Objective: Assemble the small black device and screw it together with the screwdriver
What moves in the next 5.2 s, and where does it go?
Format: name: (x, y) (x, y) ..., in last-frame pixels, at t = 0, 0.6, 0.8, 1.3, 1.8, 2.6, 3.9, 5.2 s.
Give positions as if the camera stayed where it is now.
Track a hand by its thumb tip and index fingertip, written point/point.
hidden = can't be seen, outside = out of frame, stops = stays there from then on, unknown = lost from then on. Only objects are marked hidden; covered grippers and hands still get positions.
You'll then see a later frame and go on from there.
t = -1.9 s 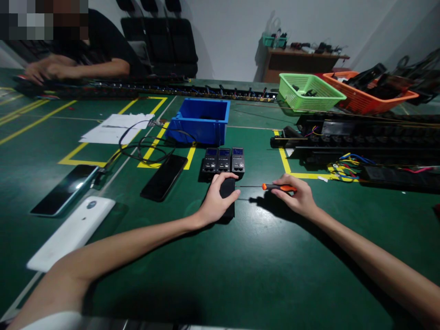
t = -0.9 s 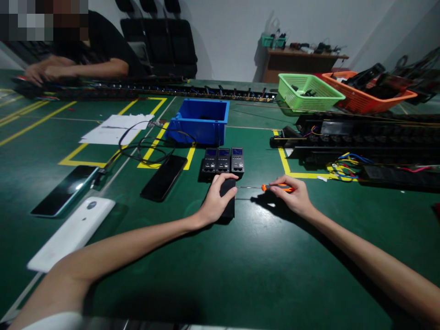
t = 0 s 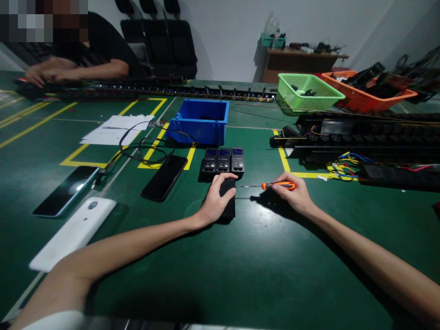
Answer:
left hand: (234, 188)/(237, 178) (235, 189)/(238, 178) (234, 189)/(237, 178) (235, 188)/(237, 178) (235, 189)/(237, 178) (234, 189)/(237, 178) (240, 195)/(242, 181) (238, 194)/(240, 181)
right hand: (271, 187)/(276, 186) (280, 180)/(274, 180) (274, 183)/(275, 188) (272, 191)/(275, 188) (274, 180)/(278, 190) (275, 178)/(272, 187) (272, 196)/(273, 191) (271, 197)/(272, 192)

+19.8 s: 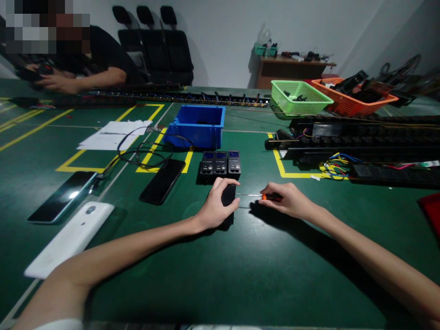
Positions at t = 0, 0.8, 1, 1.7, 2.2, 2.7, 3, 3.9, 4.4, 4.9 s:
small black box-shaped device: (228, 201) (229, 202) (229, 201) (231, 199) (241, 200) (246, 201) (249, 198) (249, 208) stops
orange and black screwdriver: (265, 197) (261, 198) (261, 198) (281, 200) stops
left hand: (237, 199)/(240, 186) (238, 201)/(242, 187) (239, 201)/(242, 187) (245, 210)/(235, 188) (241, 202)/(237, 177) (247, 212)/(247, 193) (248, 216)/(246, 186) (249, 222)/(248, 196) (245, 222)/(250, 194) (249, 228)/(251, 198)
right hand: (262, 203)/(262, 198) (258, 202)/(258, 199) (256, 203)/(256, 197) (241, 233)/(238, 205) (257, 214)/(254, 194) (261, 213)/(266, 190) (259, 211)/(264, 185) (254, 223)/(252, 198) (256, 219)/(256, 193) (257, 224)/(256, 195)

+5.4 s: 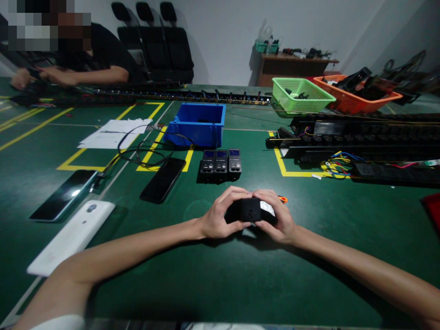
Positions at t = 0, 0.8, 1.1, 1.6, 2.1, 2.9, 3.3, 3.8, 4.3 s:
small black box-shaped device: (250, 210) (251, 209) (251, 202) (251, 198) (250, 196) stops
left hand: (249, 227)/(253, 198) (249, 226)/(252, 197) (249, 217)/(251, 186) (245, 212)/(245, 182) (245, 210)/(245, 181) (249, 215)/(248, 184) stops
right hand: (257, 224)/(256, 197) (258, 222)/(256, 196) (260, 213)/(258, 186) (261, 209)/(259, 184) (257, 208)/(258, 183) (252, 215)/(255, 180) stops

